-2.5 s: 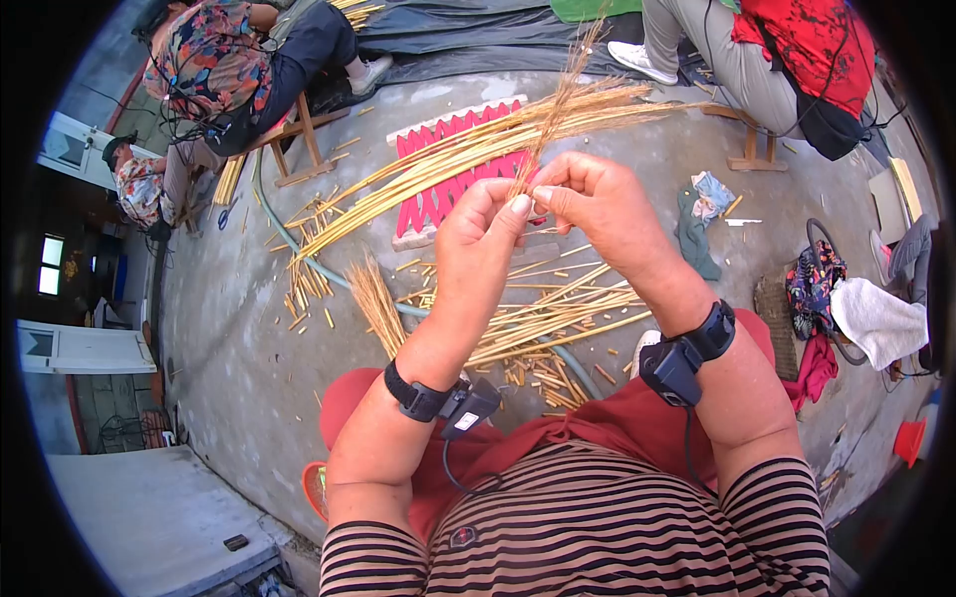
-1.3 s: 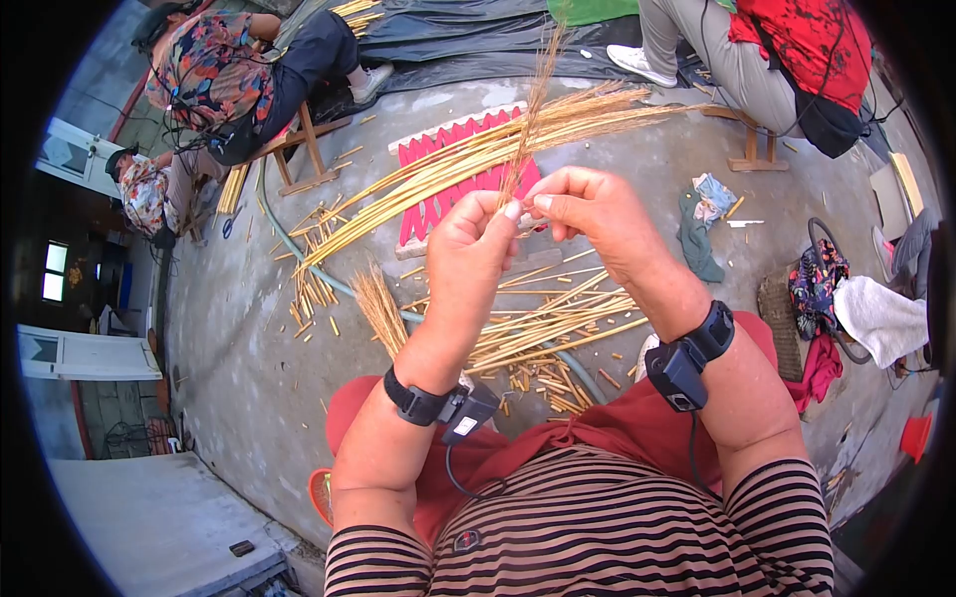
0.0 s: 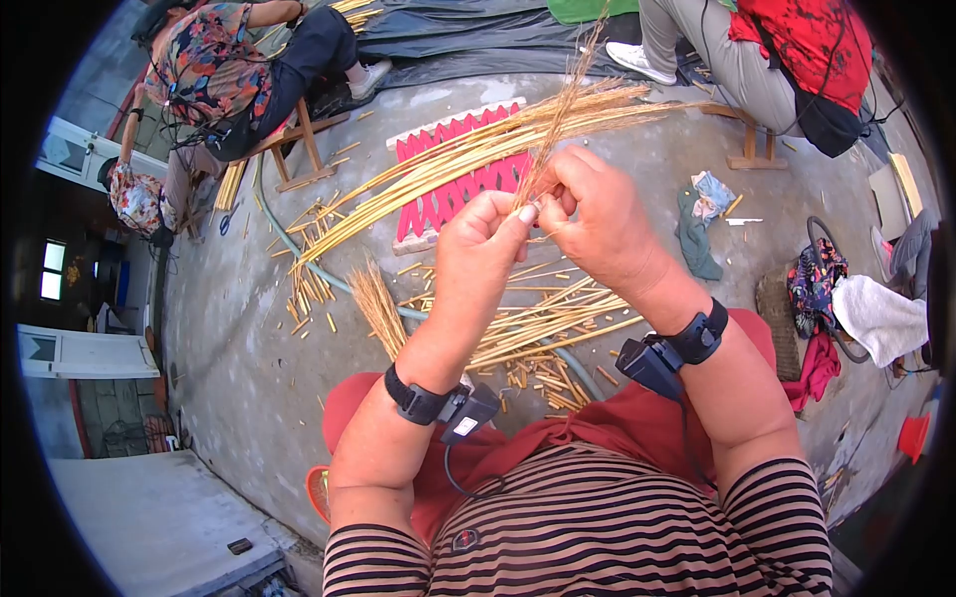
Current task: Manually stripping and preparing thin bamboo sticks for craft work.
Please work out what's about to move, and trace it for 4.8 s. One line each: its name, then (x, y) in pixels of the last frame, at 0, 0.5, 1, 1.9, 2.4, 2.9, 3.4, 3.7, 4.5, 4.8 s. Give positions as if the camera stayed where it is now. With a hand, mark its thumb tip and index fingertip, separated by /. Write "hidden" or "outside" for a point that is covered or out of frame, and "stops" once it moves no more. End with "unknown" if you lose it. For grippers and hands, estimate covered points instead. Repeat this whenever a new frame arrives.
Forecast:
thin straw stalk with wispy tassel: (521, 199) (496, 197) (525, 212) (516, 226) (515, 248) (532, 218) (530, 212) (530, 214) (548, 210) (549, 209)
left hand: (531, 206)/(531, 212) (503, 205)/(510, 213) (530, 221)/(529, 207) (508, 226)/(515, 225) (518, 207)/(517, 199) (527, 199)/(531, 198) (522, 196)/(526, 197) (526, 199)/(529, 202) (543, 211)/(540, 210) (542, 212)/(542, 210)
right hand: (550, 192)/(552, 187) (556, 171)/(556, 160) (541, 191)/(542, 192) (527, 211)/(533, 215) (527, 225)/(533, 228) (559, 186)/(559, 190) (549, 196)/(552, 202) (550, 206)/(548, 204) (594, 158)/(596, 159) (567, 174)/(564, 175)

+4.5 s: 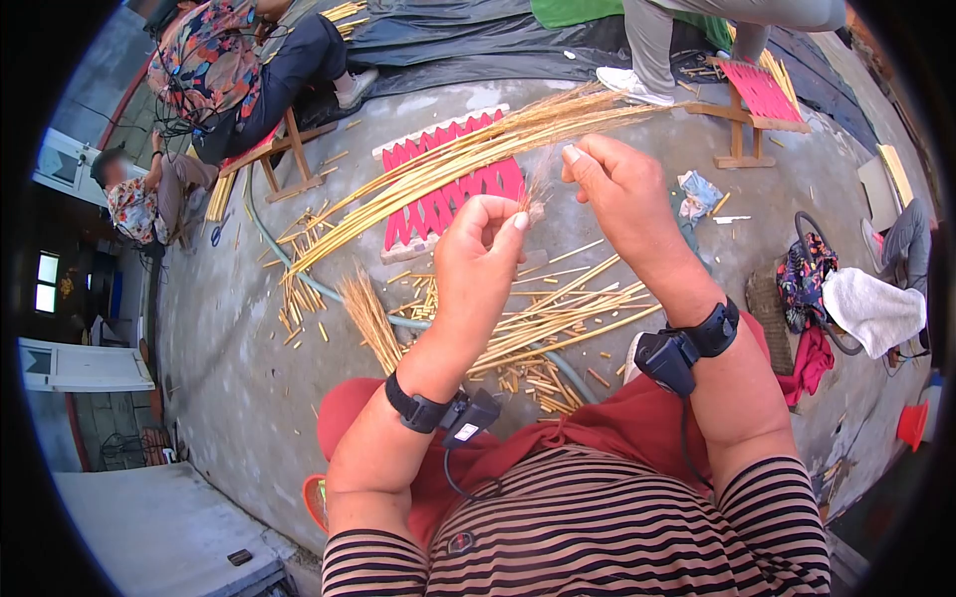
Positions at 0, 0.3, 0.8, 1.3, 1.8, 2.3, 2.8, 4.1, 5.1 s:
thin straw stalk with wispy tassel: (527, 216) (528, 215) (496, 267) (476, 236) (459, 235) (456, 258) (463, 250) (465, 239) (263, 361)
left hand: (522, 217)/(519, 216) (521, 218)/(521, 217) (480, 216)/(496, 213) (470, 247)/(480, 247) (459, 246)/(461, 240) (443, 242)/(459, 238) (460, 259)/(464, 255) (468, 250)/(467, 243) (278, 395)/(280, 394)
right hand: (571, 163)/(573, 164) (544, 180)/(542, 181) (554, 164)/(546, 175) (510, 196)/(506, 190) (470, 220)/(474, 224) (508, 187)/(508, 192) (537, 163)/(535, 170) (521, 171)/(521, 185) (561, 140)/(559, 149)

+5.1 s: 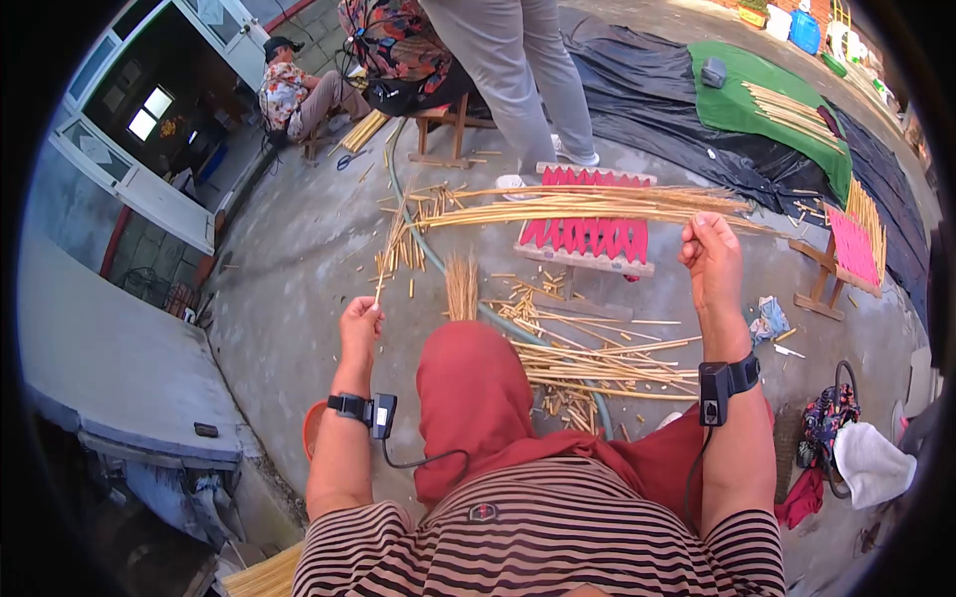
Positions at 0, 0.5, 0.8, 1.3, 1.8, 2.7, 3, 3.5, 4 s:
thin straw stalk with wispy tassel: (382, 272) (432, 354) (449, 339) hidden hidden hidden hidden hidden hidden
long straw stalk with bushy tassel: hidden hidden hidden hidden hidden (591, 206) (604, 190) (637, 227) (610, 238)
left hand: (378, 304)/(381, 305) (434, 379)/(433, 378) (447, 351)/(448, 351) (447, 330)/(448, 328) (546, 178)/(553, 176) (595, 204)/(594, 195) (603, 186)/(602, 182) (563, 255)/(564, 243) (607, 239)/(612, 235)
right hand: (700, 218)/(697, 223) (655, 245)/(653, 254) (637, 250)/(634, 257) (626, 258)/(628, 263) (619, 346)/(621, 336) (618, 381)/(616, 375) (625, 360)/(623, 351) (676, 219)/(672, 223) (616, 237)/(616, 244)

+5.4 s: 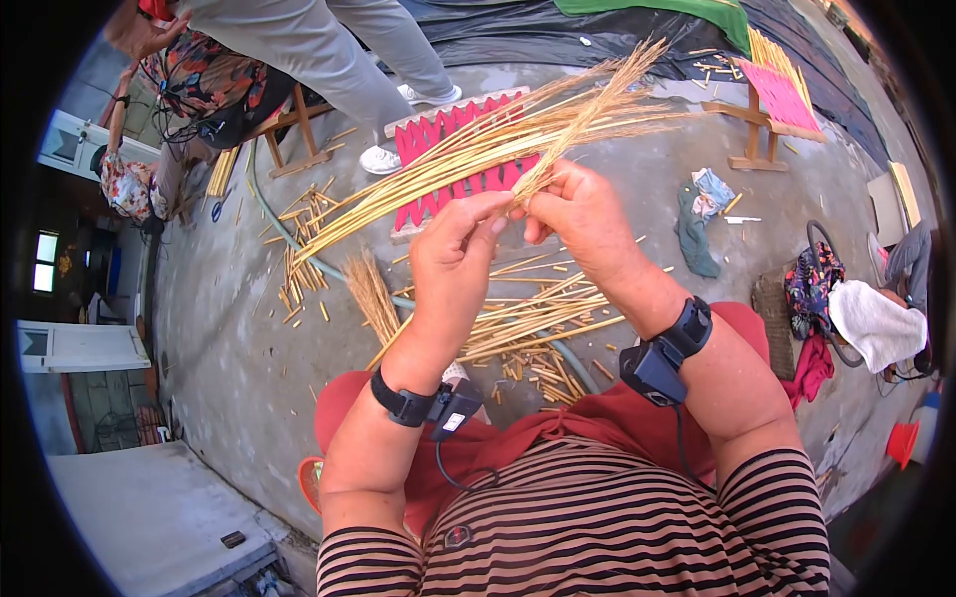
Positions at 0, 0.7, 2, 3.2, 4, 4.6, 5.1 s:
long straw stalk with bushy tassel: (517, 199) (518, 194) (506, 208) (521, 197) (530, 207) (532, 207) (527, 263)
left hand: (499, 224)/(504, 201) (498, 227)/(501, 203) (501, 211)/(507, 210) (514, 205)/(515, 203) (530, 216)/(524, 213) (524, 206)/(531, 203) (539, 267)/(544, 247)
right hand: (525, 196)/(518, 193) (523, 188)/(524, 199) (527, 189)/(528, 196) (532, 195)/(536, 200) (557, 171)/(556, 167) (574, 154)/(572, 160) (609, 127)/(599, 130)

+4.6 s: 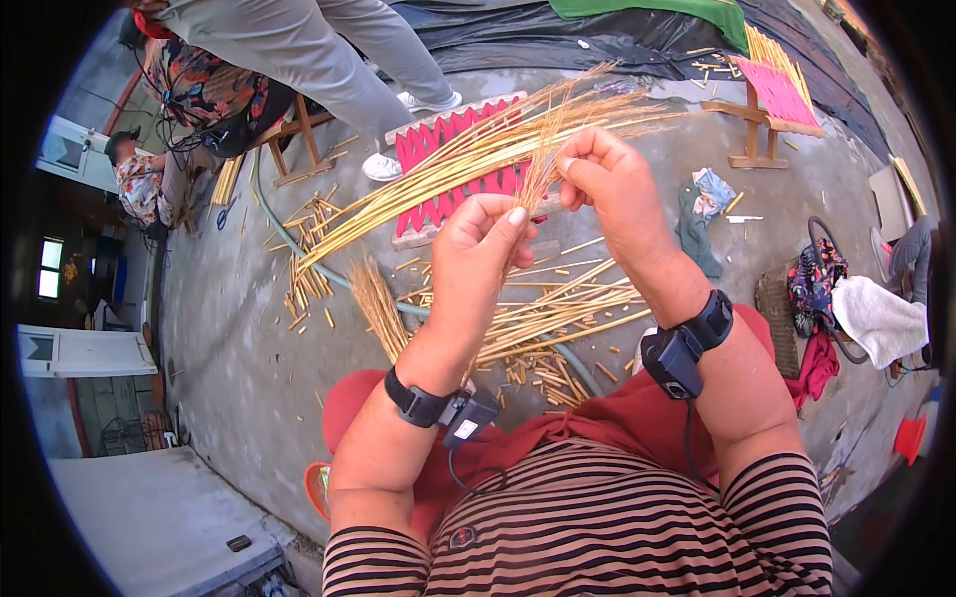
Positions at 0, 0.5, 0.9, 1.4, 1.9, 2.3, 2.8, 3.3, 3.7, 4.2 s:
long straw stalk with bushy tassel: (524, 209) (522, 264) (491, 235) (476, 222) (482, 222) (502, 225) (504, 226) (496, 229) (489, 222) (505, 223)
left hand: (517, 208)/(524, 205) (533, 269)/(539, 249) (490, 239)/(491, 238) (475, 229)/(475, 229) (484, 229)/(484, 219) (503, 236)/(503, 223) (493, 232)/(501, 225) (489, 234)/(491, 228) (486, 227)/(493, 226) (501, 229)/(505, 223)
right hand: (564, 156)/(563, 162) (598, 129)/(589, 132) (612, 116)/(605, 115) (497, 206)/(497, 203) (517, 196)/(520, 195) (521, 211)/(520, 208) (536, 195)/(531, 193) (519, 210)/(518, 206) (532, 210)/(529, 213) (523, 206)/(527, 206)

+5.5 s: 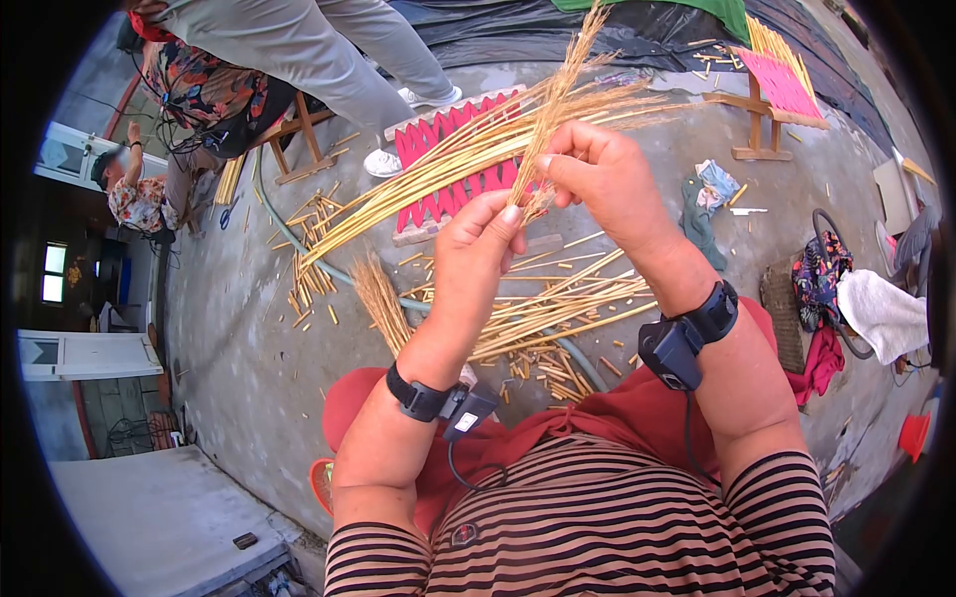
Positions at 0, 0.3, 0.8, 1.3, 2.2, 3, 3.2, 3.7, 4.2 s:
long straw stalk with bushy tassel: (514, 201) (507, 203) (479, 208) (484, 206) (478, 207) (476, 219) (476, 222) (476, 238) (282, 327)
left hand: (514, 208)/(525, 200) (515, 208)/(521, 197) (494, 208)/(498, 201) (496, 210)/(501, 203) (493, 212)/(498, 208) (493, 220)/(498, 213) (485, 231)/(495, 224) (484, 247)/(474, 205) (300, 414)/(299, 407)
right hand: (542, 160)/(547, 168) (578, 129)/(575, 136) (522, 186)/(521, 188) (529, 191)/(528, 191) (583, 139)/(586, 142) (552, 153)/(554, 155) (562, 140)/(555, 138) (556, 125)/(552, 138) (573, 125)/(555, 117)

